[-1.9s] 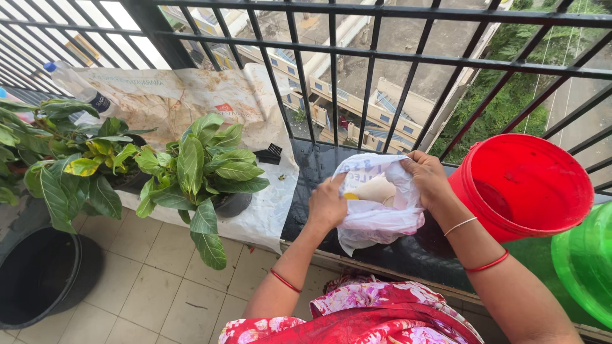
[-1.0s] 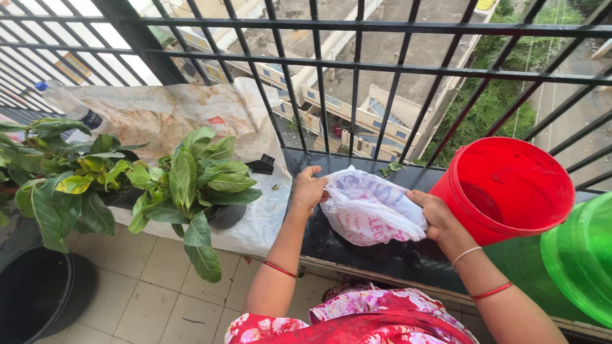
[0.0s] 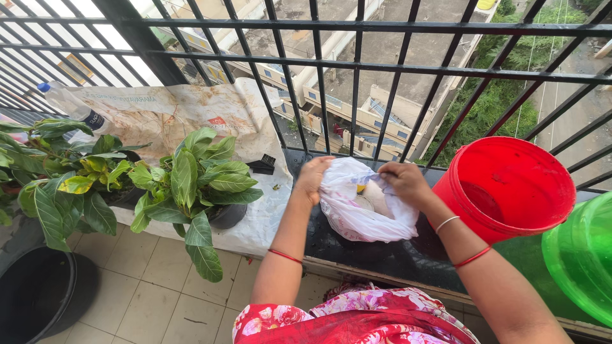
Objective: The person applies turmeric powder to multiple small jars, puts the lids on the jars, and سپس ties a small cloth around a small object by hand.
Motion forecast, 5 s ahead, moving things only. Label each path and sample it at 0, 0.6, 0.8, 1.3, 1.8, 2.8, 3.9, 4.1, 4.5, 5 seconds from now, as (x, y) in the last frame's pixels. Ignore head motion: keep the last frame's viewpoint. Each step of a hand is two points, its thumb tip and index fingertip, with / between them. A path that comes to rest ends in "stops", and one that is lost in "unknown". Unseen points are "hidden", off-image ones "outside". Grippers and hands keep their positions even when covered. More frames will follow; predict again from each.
white printed plastic bag: (367, 203) (373, 210) (370, 207) (367, 204) (367, 204) (359, 178) (357, 177) (357, 186) stops
left hand: (331, 161)/(336, 159) (361, 204)/(349, 175) (322, 188)/(320, 180) (335, 175)/(337, 168) (342, 152)/(339, 150) (327, 163)/(327, 141) (331, 202)/(332, 182) (346, 178)/(339, 150) (325, 149)/(327, 141) (330, 146)/(324, 139)
right hand: (383, 178)/(381, 174) (398, 175)/(396, 174) (412, 170)/(410, 169) (376, 172)/(380, 153) (380, 153)/(379, 149) (411, 170)/(410, 171) (386, 166)/(395, 157) (362, 176)/(370, 150) (363, 148)/(365, 147) (369, 144)/(369, 147)

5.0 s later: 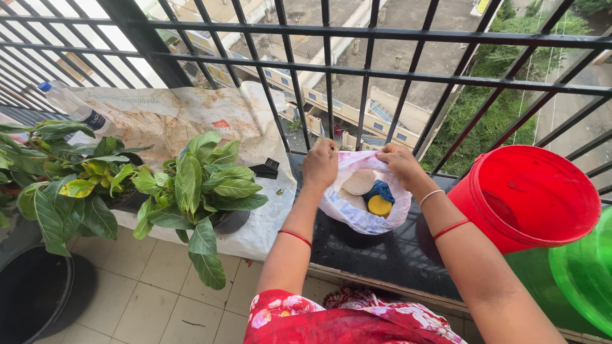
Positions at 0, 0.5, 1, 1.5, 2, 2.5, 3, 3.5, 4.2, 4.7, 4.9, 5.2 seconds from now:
white printed plastic bag: (364, 193) (359, 191) (364, 185) (359, 191) (364, 193) (363, 190) (365, 187) (366, 188) (369, 179) stops
larger stained turmeric jar: hidden hidden (364, 185) (364, 185) (364, 185) (362, 181) (362, 180) (358, 192) (391, 223) (412, 246) (408, 241) (406, 220)
white jar lid: (360, 182) (360, 182) (360, 182) (360, 182) (360, 182) (363, 173) (363, 169) (365, 176) (402, 209) (429, 235) (422, 230) (413, 207)
left hand: (339, 156)/(333, 149) (353, 185)/(353, 164) (328, 174)/(348, 155) (345, 183)/(354, 165) (336, 201)/(343, 163) (352, 196)/(351, 170) (360, 210)/(346, 175) (362, 209)/(346, 172) (401, 236)/(379, 190) (415, 262)/(407, 217) (407, 261)/(399, 217) (407, 252)/(391, 206)
right hand: (377, 155)/(377, 157) (370, 166)/(373, 153) (401, 154)/(399, 151) (367, 169)/(373, 168) (393, 204)/(397, 192) (360, 191)/(373, 161) (354, 180)/(375, 147) (360, 192)/(370, 155) (391, 232)/(404, 193) (419, 256)/(433, 220) (412, 249)/(426, 217) (405, 225)/(419, 197)

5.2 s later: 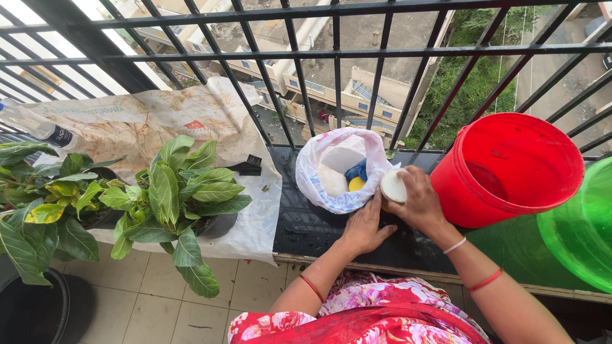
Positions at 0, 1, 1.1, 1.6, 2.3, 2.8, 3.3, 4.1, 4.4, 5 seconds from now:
larger stained turmeric jar: (390, 199) (399, 181) stops
white jar lid: (395, 186) (427, 202) (427, 212) (418, 211) (413, 214) (409, 223) stops
small jar of white granules: hidden hidden hidden hidden hidden hidden hidden hidden (348, 182) (345, 205)
left hand: (395, 230)/(374, 187) (393, 220)/(375, 181) (395, 220)/(378, 182) (397, 222)/(384, 186) (392, 223)/(390, 207) (357, 215)/(351, 197) (359, 223)/(355, 206) (362, 221)/(357, 204) (358, 213)/(351, 199) (359, 209)/(339, 185)
right hand: (390, 204)/(400, 174) (427, 204)/(426, 194) (433, 209)/(424, 206) (439, 214)/(435, 214) (417, 213)/(415, 211) (361, 200)/(360, 196) (353, 188)/(352, 183) (359, 191)/(350, 168) (354, 191)/(346, 161) (354, 212)/(344, 179)

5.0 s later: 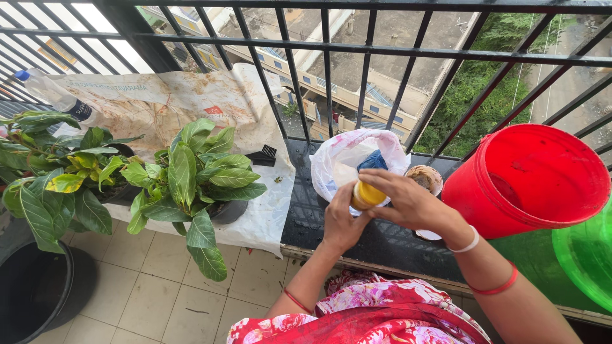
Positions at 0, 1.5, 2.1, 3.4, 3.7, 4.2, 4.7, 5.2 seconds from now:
small jar of white granules: (361, 202) (396, 222) (399, 225) (364, 179) (365, 180) (374, 178) (379, 187) (383, 198)
yellow jar lid: (370, 191) (415, 214) (416, 217) (365, 162) (368, 165) (378, 159) (414, 167) (435, 188)
left hand: (375, 207)/(356, 181) (416, 235)/(402, 205) (414, 238)/(402, 210) (377, 186)/(358, 158) (375, 179)/(359, 158) (388, 188)/(368, 159) (396, 201)/(376, 173) (398, 213)/(381, 183)
right hand: (370, 209)/(364, 175) (412, 236)/(395, 202) (412, 242)/(401, 202) (366, 176)/(369, 160) (370, 183)/(370, 172) (384, 166)/(382, 158) (435, 161)/(412, 162) (454, 188)/(437, 183)

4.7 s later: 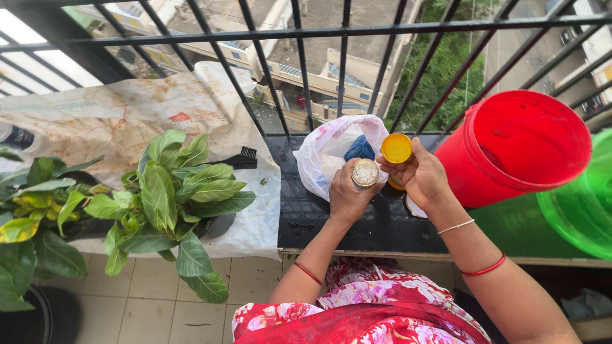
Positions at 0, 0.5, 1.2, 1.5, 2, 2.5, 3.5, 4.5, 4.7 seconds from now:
white jar lid: (415, 206) (415, 206) (415, 206) (415, 206) (426, 205) (437, 233) (423, 274) (430, 230) (431, 224)
small jar of white granules: (364, 174) (371, 184) (382, 246) (379, 248) (380, 256) (395, 272) (391, 265) stops
yellow jar lid: (396, 148) (419, 166) (444, 211) (439, 222) (425, 207) (423, 214) hidden (409, 209) (418, 194)
left hand: (384, 185)/(360, 160) (388, 196)/(366, 169) (399, 258)/(374, 229) (395, 258)/(371, 234) (396, 267)/(372, 240) (409, 285)/(385, 258) (404, 276)/(382, 260) (408, 280)/(383, 257) (406, 280)/(382, 258)
right hand: (417, 139)/(394, 143) (438, 163)/(420, 161) (461, 202)/(443, 203) (452, 212)/(440, 216) (420, 211)/(423, 200) (429, 210)/(428, 210) (392, 251)/(397, 249) (421, 204)/(418, 198) (422, 195)/(423, 191)

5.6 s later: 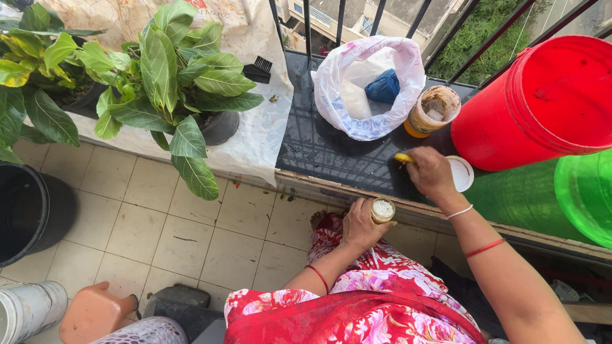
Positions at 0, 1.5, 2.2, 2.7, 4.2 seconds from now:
small jar of white granules: (382, 210) (366, 210) (367, 209) (367, 210) (413, 155)
yellow jar lid: (404, 159) (372, 190) (410, 142) (393, 174) hidden
left hand: (393, 225)/(374, 200) (377, 223)/(358, 205) (379, 222)/(359, 200) (378, 222)/(359, 202) (418, 169)/(410, 139)
right hand: (408, 163)/(409, 158) (378, 193)/(381, 190) (414, 147)/(419, 146) (393, 178)/(393, 172) (417, 175)/(418, 161)

